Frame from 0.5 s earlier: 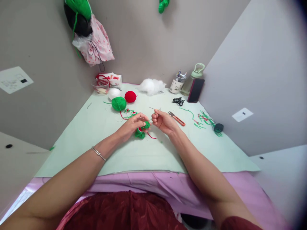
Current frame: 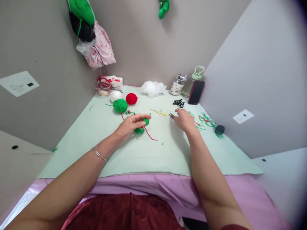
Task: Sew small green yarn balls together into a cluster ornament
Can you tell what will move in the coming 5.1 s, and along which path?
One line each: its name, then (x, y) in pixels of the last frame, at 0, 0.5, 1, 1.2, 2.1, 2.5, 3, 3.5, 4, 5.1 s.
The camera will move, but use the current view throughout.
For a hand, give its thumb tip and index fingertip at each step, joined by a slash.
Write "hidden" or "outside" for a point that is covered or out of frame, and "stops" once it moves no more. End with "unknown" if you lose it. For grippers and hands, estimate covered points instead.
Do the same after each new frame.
orange thread snips: (174, 117) (176, 114) (151, 117) (150, 119) (181, 122) stops
left hand: (148, 123)/(150, 118) (146, 123)/(148, 113) (146, 123)/(149, 112) (147, 124)/(150, 114) (142, 113)/(144, 111) (147, 122)/(148, 114) (133, 107)/(134, 102) (130, 115)/(134, 115) (129, 109)/(130, 110) (142, 120)/(148, 119)
right hand: (175, 116)/(174, 113) (177, 116)/(178, 115) (152, 119)/(151, 123) (150, 120)/(149, 124) (158, 120)/(155, 120) (151, 128)/(151, 131) (161, 120)/(157, 121) (160, 118)/(156, 119) (161, 113)/(156, 110) (151, 115)/(153, 117)

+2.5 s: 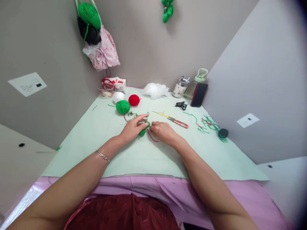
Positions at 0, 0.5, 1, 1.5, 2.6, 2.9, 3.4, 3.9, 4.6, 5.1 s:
metal sewing needle: hidden hidden hidden hidden (154, 114) (150, 118) stops
left hand: (149, 124)/(150, 116) (136, 109)/(137, 104) (133, 116)/(136, 116) (132, 111)/(133, 111) (144, 121)/(151, 120) (149, 120)/(153, 122) (146, 117)/(148, 119) (147, 120)/(153, 114) stops
right hand: (154, 130)/(154, 132) (163, 122)/(159, 123) (162, 120)/(159, 121) (164, 115)/(159, 112) (154, 117)/(155, 119) (150, 120)/(151, 123) (151, 120)/(152, 121) (151, 120)/(150, 122) stops

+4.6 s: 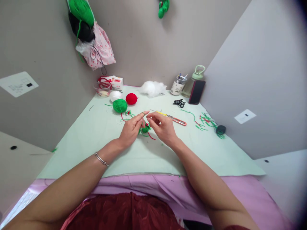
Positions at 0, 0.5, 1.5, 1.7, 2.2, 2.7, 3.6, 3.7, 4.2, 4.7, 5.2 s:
left hand: (144, 119)/(149, 112) (144, 120)/(148, 112) (144, 120)/(149, 115) (144, 120)/(149, 115) (143, 120)/(148, 116) (143, 120)/(147, 117) (142, 117)/(141, 119) (141, 118)/(140, 120) (143, 117)/(141, 118) (140, 118)/(137, 119) (140, 114)/(137, 115)

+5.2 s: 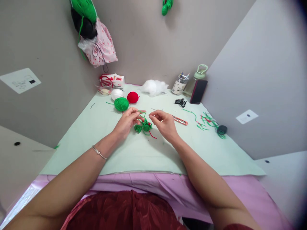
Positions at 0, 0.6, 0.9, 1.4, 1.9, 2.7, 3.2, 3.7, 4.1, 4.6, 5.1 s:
green yarn ball cluster ornament: (142, 127) (142, 127) (142, 127) (145, 126) (145, 120) (147, 118) (148, 119) (147, 119) (145, 117) (143, 117) (141, 116)
tiny red crocheted hat with green yarn tail: hidden hidden (146, 121) (163, 118) (164, 129) (149, 124) (157, 121) (162, 120) (161, 125) (161, 125) (158, 122)
metal sewing needle: (149, 114) (155, 109) (161, 106) (171, 102) (161, 104) (158, 108) (157, 108) (168, 101) (167, 104) (165, 105) (161, 108)
left hand: (142, 113)/(138, 113) (148, 117)/(147, 120) (149, 117)/(147, 118) (144, 127)/(143, 128) (144, 111)/(142, 117) (145, 112)/(143, 118) (148, 115)/(147, 122) (148, 118)/(146, 122) (147, 116)/(144, 120) (144, 114)/(141, 118) (138, 108)/(133, 116)
right hand: (150, 117)/(150, 119) (158, 110)/(158, 112) (163, 106)/(163, 110) (172, 103)/(172, 103) (161, 108)/(162, 109) (156, 113)/(158, 114) (156, 113)/(158, 115) (165, 106)/(167, 107) (167, 104)/(168, 105) (166, 106)/(167, 108) (164, 107)/(164, 110)

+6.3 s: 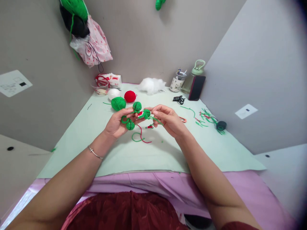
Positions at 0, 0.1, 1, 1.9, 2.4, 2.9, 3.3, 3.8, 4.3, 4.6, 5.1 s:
green yarn ball cluster ornament: (136, 116) (136, 116) (142, 119) (142, 120) (141, 120) (145, 126) (146, 123) (142, 124) (142, 127) (142, 131) (141, 126)
tiny red crocheted hat with green yarn tail: (150, 127) (152, 127) (141, 130) (149, 133) (151, 133) (146, 143) (142, 135) (141, 135) (141, 132) (144, 130) (146, 119)
metal sewing needle: (151, 112) (150, 112) (152, 112) (145, 116) (143, 119) (145, 117) (145, 117) (146, 117) (156, 106) (160, 103) (159, 99)
left hand: (134, 109)/(128, 114) (134, 110)/(128, 116) (142, 116)/(137, 123) (142, 120)/(140, 124) (142, 119)/(141, 122) (146, 125)/(143, 127) (146, 118)/(143, 119) (147, 118)/(146, 120) (148, 122)/(147, 125) (150, 127)/(147, 131) (148, 121)/(147, 119)
right hand: (154, 112)/(154, 115) (153, 114)/(153, 116) (155, 111)/(155, 114) (147, 117)/(147, 118) (145, 119)/(142, 121) (149, 113)/(147, 112) (148, 116)/(148, 117) (146, 118)/(148, 120) (158, 107)/(158, 109) (160, 105)/(163, 107) (160, 106)/(161, 101)

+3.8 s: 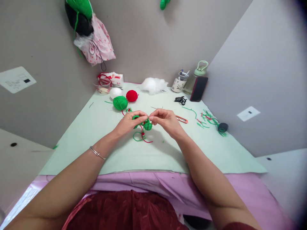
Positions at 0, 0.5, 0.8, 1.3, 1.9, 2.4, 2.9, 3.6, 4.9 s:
green yarn ball cluster ornament: (144, 123) (144, 127) (144, 131) (143, 126) (143, 124) (144, 121) (143, 121) (146, 126) (142, 131)
tiny red crocheted hat with green yarn tail: (143, 135) (144, 131) (146, 130) (149, 118) (145, 114) (143, 111) (143, 111) (147, 115) (145, 122)
metal sewing needle: (149, 117) (159, 106) (163, 103) (162, 99) (151, 112) (149, 113) (150, 113) (149, 116) hidden
left hand: (149, 118)/(148, 120) (150, 122)/(149, 125) (152, 127)/(149, 130) (151, 121)/(149, 118) (146, 112)/(145, 116) (144, 111)/(144, 112) (145, 110)/(143, 112) (148, 114)/(147, 117) (149, 119)/(146, 120)
right hand: (148, 118)/(150, 120) (161, 107)/(161, 109) (163, 105)/(166, 107) (163, 106)/(163, 101) (155, 113)/(154, 112) (155, 113)/(152, 115) (156, 113)/(153, 115) (150, 117)/(149, 118) (148, 120)/(146, 123)

